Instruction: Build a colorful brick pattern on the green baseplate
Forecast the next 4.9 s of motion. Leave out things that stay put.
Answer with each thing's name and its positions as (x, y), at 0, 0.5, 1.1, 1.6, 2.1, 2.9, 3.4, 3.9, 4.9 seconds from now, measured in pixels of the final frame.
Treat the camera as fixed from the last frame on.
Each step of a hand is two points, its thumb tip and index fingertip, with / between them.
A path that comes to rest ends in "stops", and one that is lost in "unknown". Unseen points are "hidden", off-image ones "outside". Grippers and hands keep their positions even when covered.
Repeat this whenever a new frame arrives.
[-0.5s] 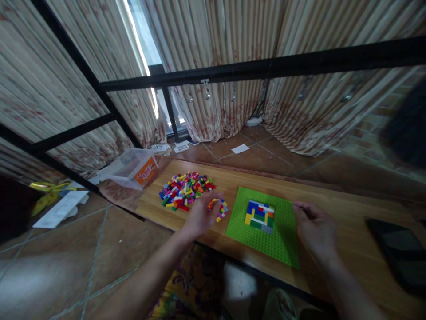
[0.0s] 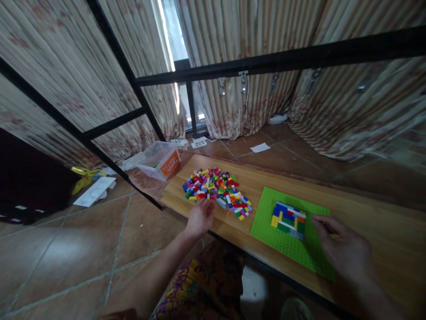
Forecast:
small white brick: hidden hidden hidden (226, 211) (229, 213) (285, 203) (294, 211) (297, 212) (299, 213)
left hand: (213, 209)/(216, 205) (221, 200)/(224, 201) (231, 205)/(233, 207) (224, 208)/(222, 216) (227, 214)/(226, 218) (286, 197)/(288, 199) (292, 207)/(299, 207) (293, 210)/(297, 207) (332, 256)/(340, 257)
right hand: (315, 223)/(310, 221) (317, 222)/(310, 219) (322, 222)/(313, 219) (314, 224)/(308, 221) (318, 221)/(310, 219) (313, 219)/(304, 219) (303, 214)/(298, 215) (309, 211)/(303, 211) (334, 209)/(325, 213)

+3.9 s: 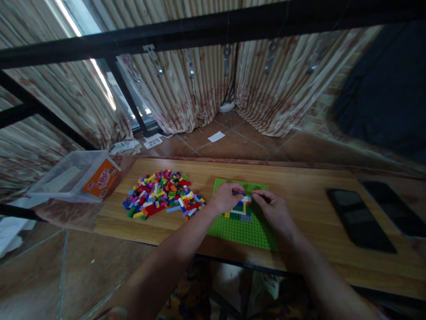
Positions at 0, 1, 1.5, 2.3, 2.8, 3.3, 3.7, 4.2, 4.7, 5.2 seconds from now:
long light blue brick: (174, 209) (174, 209) (174, 209) (174, 209) (174, 210) (236, 220) (257, 206) (252, 203) stops
left hand: (241, 197)/(245, 193) (266, 243)/(273, 239) unknown
right hand: (252, 195)/(250, 195) (269, 189)/(265, 192) (254, 202)/(253, 196) (248, 200)/(243, 194) (250, 197)/(247, 193) (244, 219)/(238, 214) (264, 212)/(261, 214) (253, 210)/(257, 218) (257, 206)/(255, 212) (251, 198)/(250, 202)

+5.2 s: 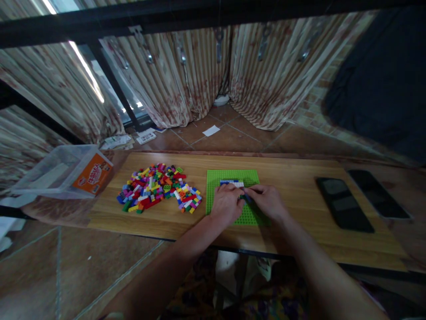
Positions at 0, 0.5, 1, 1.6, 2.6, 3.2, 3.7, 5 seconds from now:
left hand: (243, 201)/(245, 196) (241, 206)/(243, 197) (241, 208)/(242, 199) (236, 207)/(240, 201) (237, 206)/(240, 202) (236, 208)/(240, 203) (242, 209)/(247, 198) unknown
right hand: (245, 189)/(244, 193) (245, 192)/(244, 194) (243, 192)/(244, 196) (240, 193)/(244, 197) (240, 194)/(244, 198) (241, 194)/(246, 204) (260, 185)/(255, 194) (255, 190)/(253, 193)

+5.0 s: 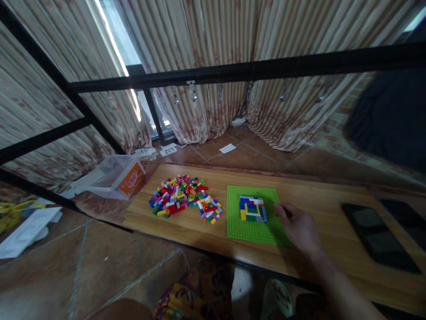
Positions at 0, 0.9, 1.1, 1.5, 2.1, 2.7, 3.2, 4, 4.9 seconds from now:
long red brick: hidden hidden (213, 209) (222, 208) (261, 205) (258, 206) stops
right hand: (277, 208)/(275, 212) (277, 207)/(273, 210) (276, 207)/(274, 210) (273, 206)/(269, 207) (267, 206)/(261, 204) (265, 205)/(260, 205) (267, 203)/(263, 203) (263, 202)/(262, 205) (269, 206)/(266, 204)

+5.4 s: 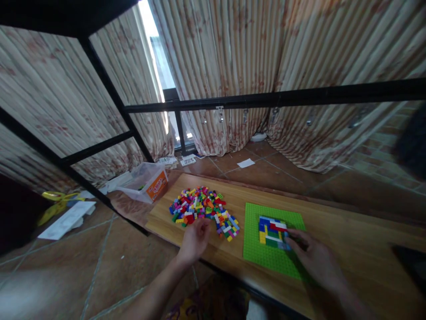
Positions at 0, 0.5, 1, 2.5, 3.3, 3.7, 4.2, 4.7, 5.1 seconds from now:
left hand: (209, 229)/(212, 225) (194, 217)/(199, 212) (206, 213)/(208, 210) (274, 238)/(279, 234) (281, 241)/(281, 236) (283, 244)/(281, 240) (279, 248)/(284, 235) (274, 263)/(278, 253) (254, 269)/(262, 265)
right hand: (287, 238)/(285, 232) (288, 237)/(286, 234) (287, 235)/(285, 232) (285, 237)/(279, 226) (288, 233)/(284, 227) (288, 233)/(284, 227) (286, 232)/(283, 228) (300, 232)/(294, 229) (277, 241)/(279, 223)

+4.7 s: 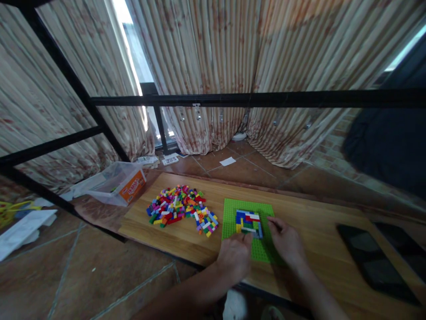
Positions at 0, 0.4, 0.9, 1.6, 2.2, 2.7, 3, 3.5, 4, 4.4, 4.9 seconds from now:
small orange brick: hidden hidden hidden (201, 215) (246, 219) (254, 218) (253, 219) (255, 220) stops
left hand: (248, 253)/(252, 243) (231, 261)/(238, 256) (229, 259)/(236, 254) (199, 219)/(202, 216) (246, 222)/(249, 227) (254, 218)/(253, 219) (248, 214)/(250, 218) (251, 220)/(252, 223) (253, 221)/(254, 221) (254, 221)/(256, 221) (253, 222)/(257, 223)
right hand: (270, 222)/(267, 220) (251, 232)/(254, 216) (244, 241)/(254, 218) (252, 233)/(257, 216) (270, 222)/(267, 216) (273, 222)/(267, 218) (270, 222)/(266, 218) (268, 223)/(264, 218) (265, 223)/(262, 219) (265, 223)/(262, 218) (261, 218)/(263, 214)

